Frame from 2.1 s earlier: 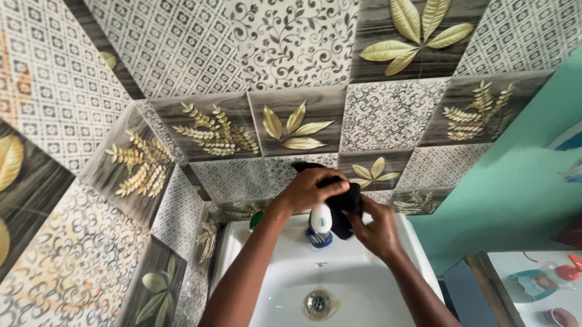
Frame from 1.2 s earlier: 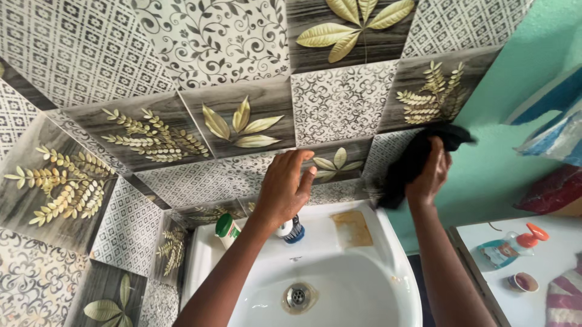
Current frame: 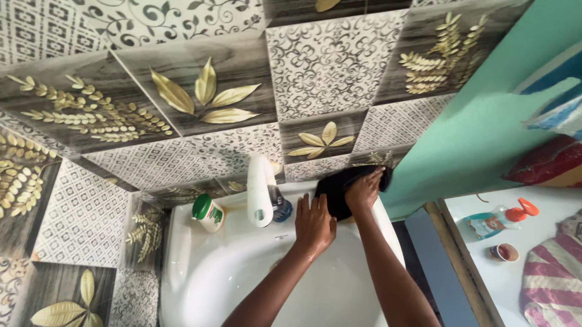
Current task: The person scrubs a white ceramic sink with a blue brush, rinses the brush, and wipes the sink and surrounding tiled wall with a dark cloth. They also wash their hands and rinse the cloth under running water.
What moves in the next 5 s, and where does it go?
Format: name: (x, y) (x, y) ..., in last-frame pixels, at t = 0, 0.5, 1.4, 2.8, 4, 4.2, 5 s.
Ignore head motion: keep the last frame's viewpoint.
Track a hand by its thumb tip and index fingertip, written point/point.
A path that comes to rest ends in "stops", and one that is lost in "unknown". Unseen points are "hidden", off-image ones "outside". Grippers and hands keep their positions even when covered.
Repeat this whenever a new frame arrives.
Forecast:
dark cloth: (346, 189) (341, 198) (322, 195) (349, 212) (327, 212) (339, 207) (367, 194)
left hand: (332, 220)/(323, 195) (325, 224)/(319, 207) (320, 214)/(316, 195) (340, 220)/(342, 207) (315, 237)/(315, 209) (328, 236)/(328, 202) (377, 224)/(363, 191)
right hand: (360, 182)/(383, 168) (336, 213)/(343, 191) (334, 192)/(330, 184) (353, 202)/(352, 185) (332, 188)/(326, 181) (357, 183)/(356, 177) (385, 171)/(390, 170)

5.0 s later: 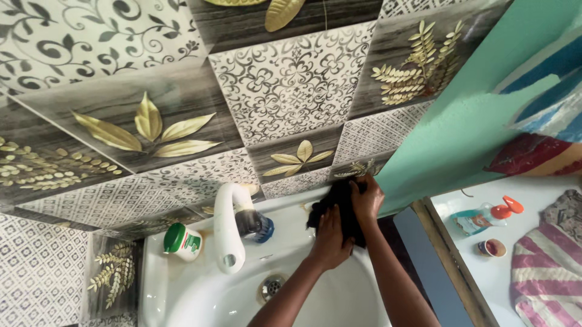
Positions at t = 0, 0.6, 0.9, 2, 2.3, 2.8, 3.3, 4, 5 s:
dark cloth: (340, 209) (353, 242) (375, 276) outside outside outside outside outside hidden
left hand: (352, 240)/(335, 207) (370, 282)/(366, 241) (393, 310)/(380, 280) outside outside outside outside unknown
right hand: (356, 183)/(361, 182) (376, 229)/(378, 220) (387, 256)/(390, 247) outside outside outside outside outside unknown

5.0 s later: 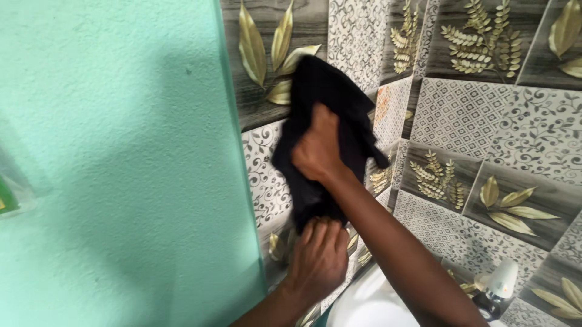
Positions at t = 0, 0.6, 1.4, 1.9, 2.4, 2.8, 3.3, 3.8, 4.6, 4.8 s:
dark cloth: (327, 136) (344, 137) (350, 161) (352, 173) (336, 149) (336, 198) (366, 107) (356, 208) (327, 187) (348, 190)
left hand: (343, 238)/(338, 216) (339, 153)/(342, 117) unknown
right hand: (301, 139)/(315, 108) (345, 83)/(358, 63) unknown

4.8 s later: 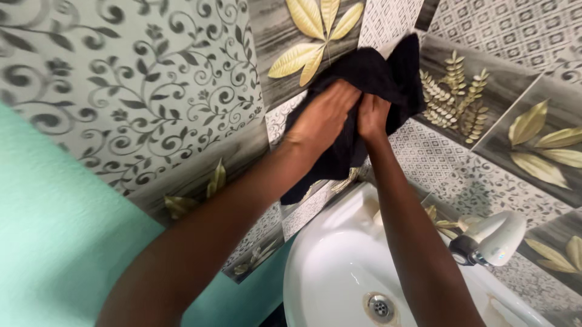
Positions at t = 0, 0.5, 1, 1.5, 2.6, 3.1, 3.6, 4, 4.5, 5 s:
dark cloth: (355, 114) (340, 158) (336, 186) (303, 207) (318, 224) (312, 217) (327, 215) (340, 223) (351, 302) (371, 303)
left hand: (338, 121)/(355, 91) (321, 176)/(334, 159) (320, 206)/(331, 189) (281, 238)/(287, 223) (298, 241)/(305, 223) (303, 238)/(310, 213) (325, 223)/(330, 199) (324, 230)/(334, 220) (373, 294)/(367, 287) (388, 285)/(383, 283)
right hand: (368, 86)/(364, 81) (345, 151)/(343, 146) (344, 170)/(335, 166) (301, 200)/(300, 194) (350, 227)/(352, 228) (325, 188)/(331, 185) (339, 181)/(344, 179) (362, 231)/(368, 232) (450, 248)/(434, 252) (436, 241)/(441, 265)

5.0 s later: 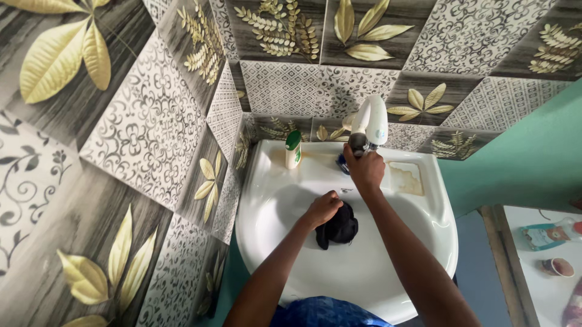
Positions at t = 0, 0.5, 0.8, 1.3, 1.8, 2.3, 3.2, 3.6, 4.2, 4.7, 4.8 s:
dark cloth: (338, 225) (349, 216) (348, 209) (349, 219) (345, 206) (340, 199) (333, 189) (337, 188) (345, 193) (338, 192) (343, 197)
left hand: (340, 203)/(336, 204) (352, 193)/(354, 184) (352, 179)/(352, 182) (338, 204)/(339, 187) (349, 185)/(351, 173) (318, 171)/(322, 167) (302, 165)/(309, 161) (296, 162)/(303, 159) (333, 179)/(340, 165) (344, 179)/(344, 164) (344, 179)/(343, 161)
right hand: (345, 146)/(360, 160) (357, 185)/(354, 181) (365, 195)/(363, 202) (350, 197)/(346, 190) (368, 197)/(364, 184) (376, 186)/(377, 178) (379, 176)/(370, 166) (376, 173)/(369, 165) (353, 168)/(349, 157) (345, 193)/(347, 179) (349, 186)/(354, 176)

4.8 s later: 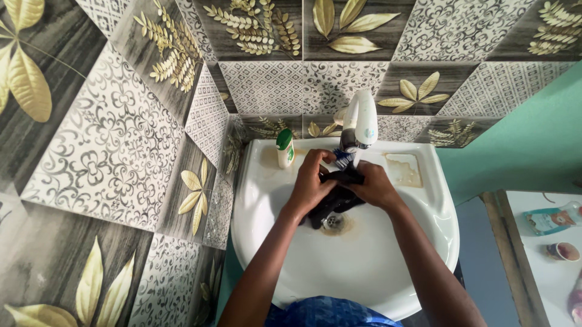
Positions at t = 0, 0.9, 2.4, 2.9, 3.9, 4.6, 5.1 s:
dark cloth: (336, 198) (357, 200) (337, 207) (336, 213) (341, 208) (326, 200) (335, 189)
left hand: (335, 180)/(334, 161) (343, 172)/(349, 163) (342, 207)/(339, 185) (340, 215)/(335, 191) (346, 200)/(352, 175) (331, 179)/(320, 171) (294, 143)/(328, 143)
right hand: (342, 185)/(348, 174) (369, 193)/(361, 171) (378, 178)/(377, 169) (342, 139)/(356, 146) (357, 173)/(333, 174) (318, 218)/(324, 215) (346, 195)/(332, 208)

